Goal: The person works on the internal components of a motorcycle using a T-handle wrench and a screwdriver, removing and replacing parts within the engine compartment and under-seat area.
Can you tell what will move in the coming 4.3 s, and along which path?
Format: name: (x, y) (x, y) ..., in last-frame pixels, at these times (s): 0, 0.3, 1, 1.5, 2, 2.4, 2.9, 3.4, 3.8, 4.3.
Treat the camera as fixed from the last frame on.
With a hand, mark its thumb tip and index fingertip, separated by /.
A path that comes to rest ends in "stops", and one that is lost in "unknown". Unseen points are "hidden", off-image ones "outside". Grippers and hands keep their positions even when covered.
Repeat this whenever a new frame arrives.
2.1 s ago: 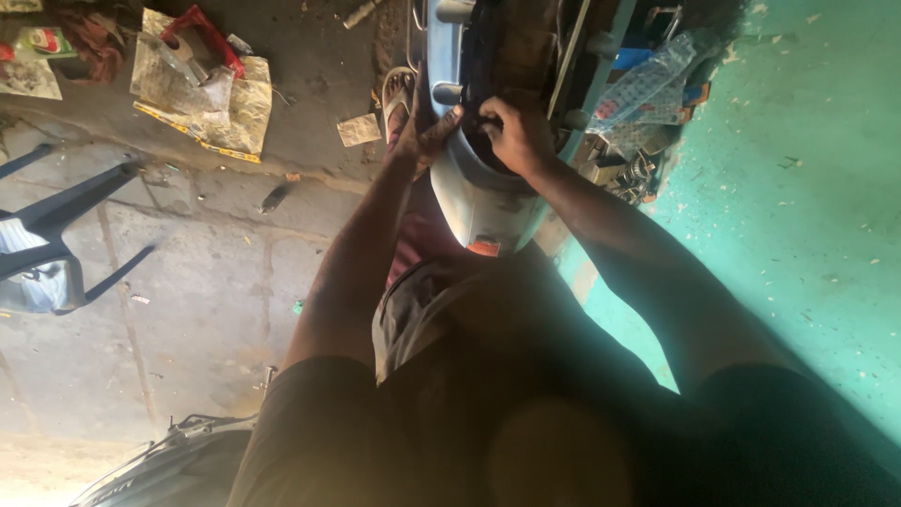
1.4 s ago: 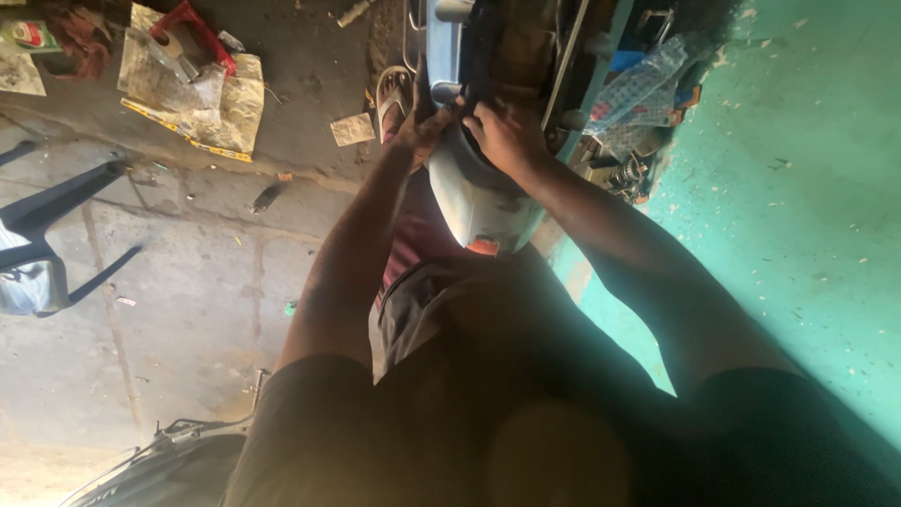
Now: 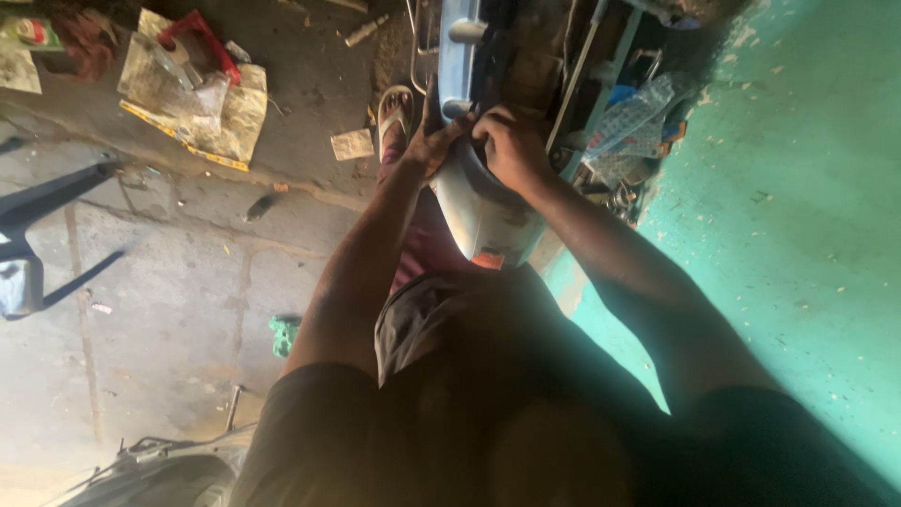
left hand: (464, 126)/(435, 78) (461, 130)/(438, 76) (464, 127)/(436, 76) (468, 116)/(437, 74) (462, 112)/(436, 76) (469, 111)/(438, 78) (472, 112)/(436, 78) (468, 107)/(437, 71) (484, 133)/(473, 111) (475, 119)/(445, 85)
right hand: (481, 136)/(481, 132) (477, 144)/(480, 134) (477, 139)/(484, 133) (489, 145)/(490, 134) (487, 143)/(487, 134) (485, 143)/(486, 131) (481, 146)/(483, 123) (539, 122)/(542, 128) (569, 163)/(571, 141) (568, 157)/(568, 138)

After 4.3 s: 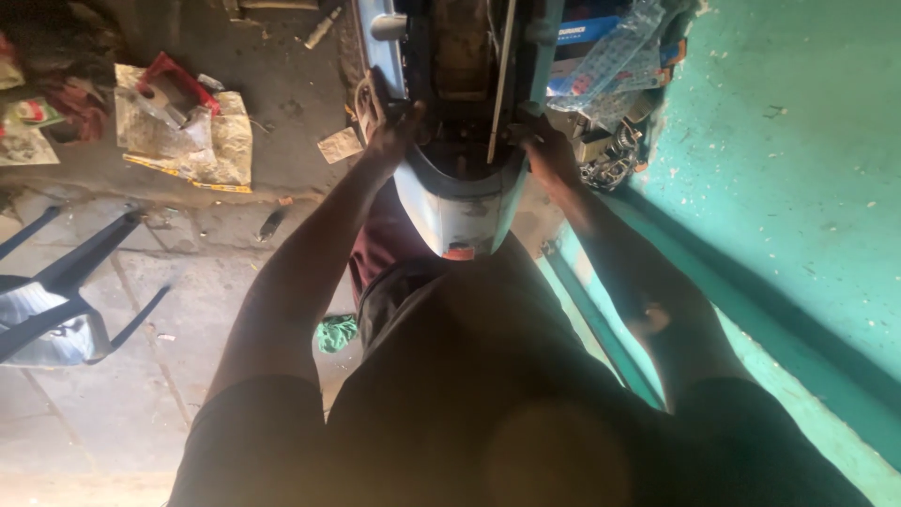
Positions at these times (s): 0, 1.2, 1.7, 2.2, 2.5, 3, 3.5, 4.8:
T-handle socket wrench: (507, 45) (503, 22) (512, 47) (407, 160) (380, 167) (368, 179) (394, 190) (387, 204)
left hand: (421, 110)/(385, 82) (441, 95)/(360, 44) (440, 89)/(355, 38) (444, 87)/(358, 38) (444, 88)/(357, 39) (447, 86)/(357, 37) (447, 76)/(358, 36) (450, 80)/(398, 25)
right hand: (520, 130)/(519, 109) outside (563, 7)/outside (528, 109)/(531, 110) (485, 112)/(498, 101) (459, 171)/(448, 134) (475, 159)/(426, 122) (450, 158)/(414, 123)

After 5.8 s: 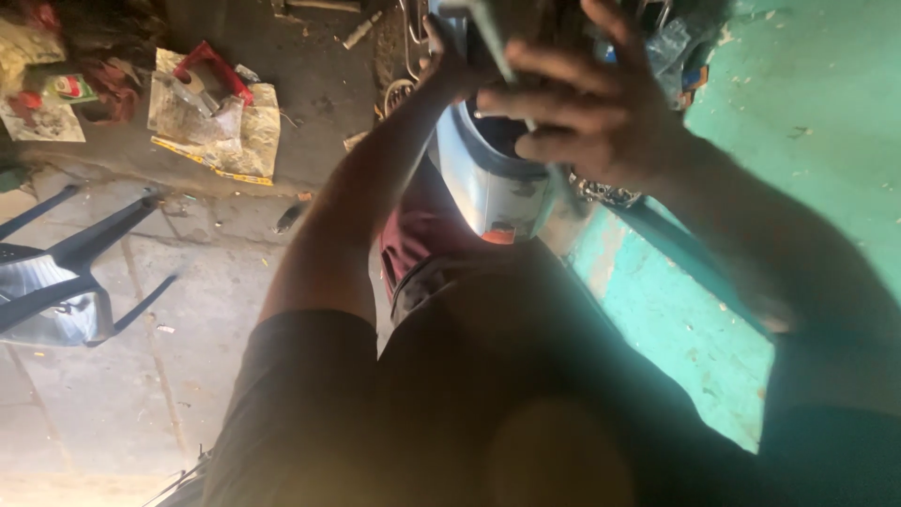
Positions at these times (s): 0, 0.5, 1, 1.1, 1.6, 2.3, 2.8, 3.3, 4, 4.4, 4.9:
T-handle socket wrench: (514, 92) (529, 91) (527, 69) (522, 68) (532, 90) (514, 63) (514, 78) (520, 64) (702, 108) (690, 130) (675, 144)
left hand: (500, 69)/(417, 20) (495, 66)/(425, 8) (500, 75)/(419, 17) (500, 78)/(422, 17) (506, 82)/(437, 14) (498, 89)/(438, 12) (491, 93)/(437, 12) (487, 95)/(440, 10) (485, 106)/(471, 47) (504, 107)/(479, 41) (546, 125)/(559, 107)
right hand: (529, 144)/(524, 139) (532, 130)/(532, 106) (522, 103)/(516, 72) (524, 97)/(508, 66) (559, 98)/(510, 84) (579, 74)/(518, 68) (564, 56)/(515, 46) (514, 77)/(513, 10) (741, 121)/(747, 106) (713, 141)/(715, 132) (662, 148)/(679, 144)

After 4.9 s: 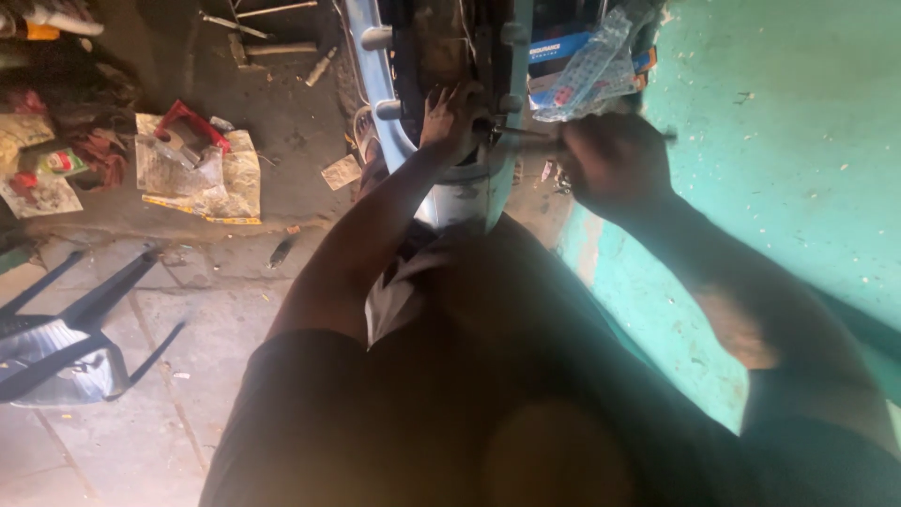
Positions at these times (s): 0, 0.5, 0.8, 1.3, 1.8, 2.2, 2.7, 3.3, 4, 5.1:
T-handle socket wrench: (563, 138) (504, 95) (511, 100) (622, 86) (534, 140) (536, 137) (545, 49) (534, 22) outside hidden
left hand: (481, 134)/(489, 116) (504, 136)/(497, 119) (495, 109)/(490, 103) (493, 128)/(506, 117) (492, 127)/(493, 111) (480, 126)/(485, 113) (486, 132)/(492, 115) (485, 122)/(500, 100) (486, 129)/(499, 104) (488, 125)/(491, 102)
right hand: (554, 143)/(565, 138) (547, 94)/(524, 84) (512, 127)/(515, 85) (595, 72)/(594, 57) (515, 124)/(516, 103) (504, 128)/(513, 90) (524, 40)/(528, 24) outside outside unknown

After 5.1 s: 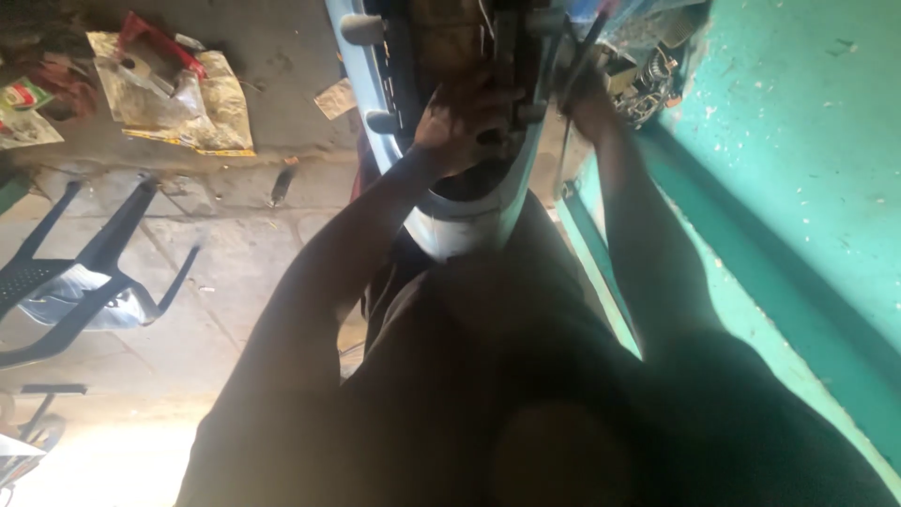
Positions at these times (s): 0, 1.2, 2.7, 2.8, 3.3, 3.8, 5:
left hand: (501, 143)/(506, 113) (492, 151)/(509, 142) (496, 148)/(502, 143) (488, 146)/(503, 144) (491, 144)/(510, 147) (485, 147)/(510, 148) (496, 140)/(511, 133)

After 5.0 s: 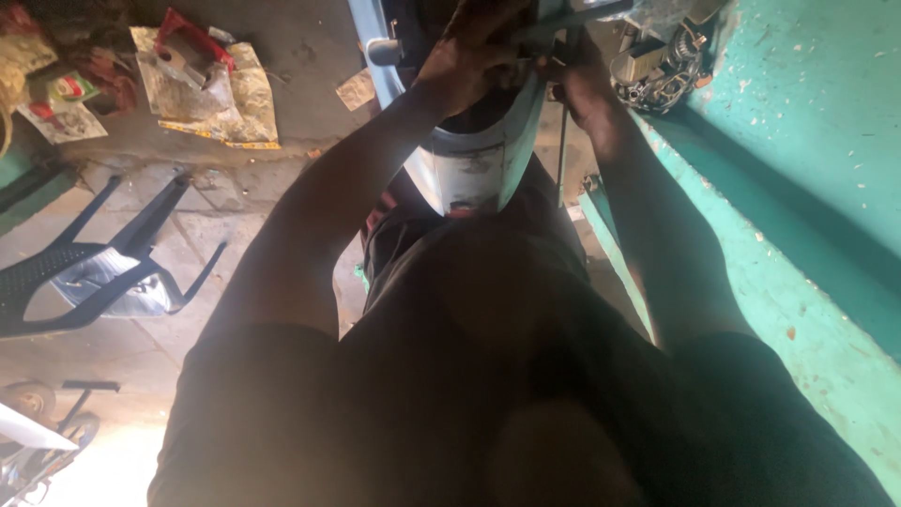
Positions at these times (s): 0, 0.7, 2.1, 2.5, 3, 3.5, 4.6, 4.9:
T-handle socket wrench: (567, 68) (567, 61) (573, 71) outside (247, 76) (380, 71) (528, 87) (539, 112)
left hand: (503, 73)/(519, 60) (504, 72)/(512, 73) (634, 26)/(617, 7) outside (219, 85)/(217, 65) (359, 70)/(355, 62) (540, 104)/(556, 40) (562, 154)/(597, 137)
right hand: (542, 64)/(561, 10) (542, 61)/(559, 10) (549, 38)/(546, 33) (538, 57)/outside (540, 54)/outside (539, 57)/outside (535, 58)/outside (544, 57)/outside

